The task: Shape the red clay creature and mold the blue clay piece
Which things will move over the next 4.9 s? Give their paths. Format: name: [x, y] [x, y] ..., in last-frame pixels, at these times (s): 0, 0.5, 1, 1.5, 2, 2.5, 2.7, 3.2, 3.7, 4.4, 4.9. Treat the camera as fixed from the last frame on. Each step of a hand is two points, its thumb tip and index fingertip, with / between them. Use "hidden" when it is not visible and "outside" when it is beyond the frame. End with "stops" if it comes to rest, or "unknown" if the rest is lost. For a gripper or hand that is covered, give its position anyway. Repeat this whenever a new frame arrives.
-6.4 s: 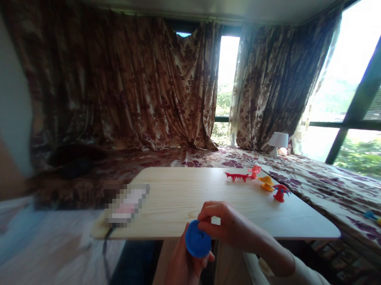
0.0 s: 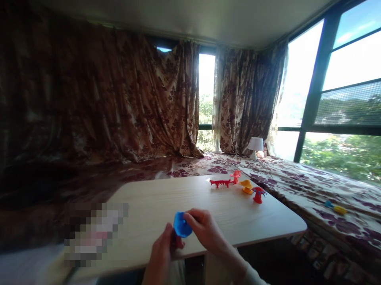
blue clay piece: [183, 225] [185, 217] [185, 222] stops
red many-legged clay creature: [220, 183] [220, 183] [220, 183] [220, 183] [213, 183] [204, 183] [199, 186] [197, 190] [200, 186] [205, 180] [207, 176]
left hand: [170, 223]/[177, 243] [183, 227]/[184, 212] [184, 228]/[185, 217] stops
right hand: [183, 214]/[184, 227] [186, 209]/[185, 219] [186, 210]/[187, 218] [215, 182]/[215, 179] unknown

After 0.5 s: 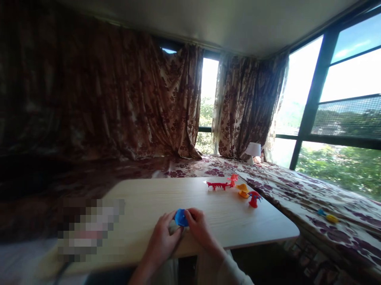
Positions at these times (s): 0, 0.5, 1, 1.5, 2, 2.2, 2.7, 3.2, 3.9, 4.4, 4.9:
red many-legged clay creature: [218, 185] [218, 185] [218, 185] [211, 185] [202, 184] [197, 187] [196, 191] [199, 187] [204, 181] [205, 178] [209, 183]
left hand: [179, 227]/[181, 212] [180, 229]/[181, 217] stops
right hand: [183, 210]/[182, 220] [183, 211]/[183, 219] [213, 185]/[213, 181] unknown

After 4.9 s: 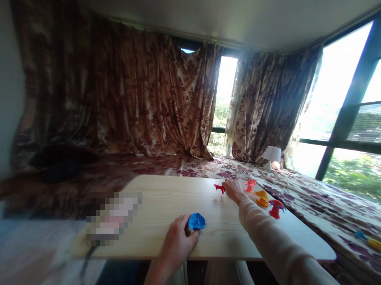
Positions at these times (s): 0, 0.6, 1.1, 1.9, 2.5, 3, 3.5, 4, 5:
red many-legged clay creature: [225, 185] [230, 192] stops
left hand: [196, 230]/[197, 219] [195, 228]/[197, 218] [195, 224]/[193, 213] [198, 231]/[198, 223] [199, 233]/[199, 225] [193, 229]/[194, 219] [195, 231]/[195, 227] [193, 229]/[194, 221] [195, 231]/[198, 223]

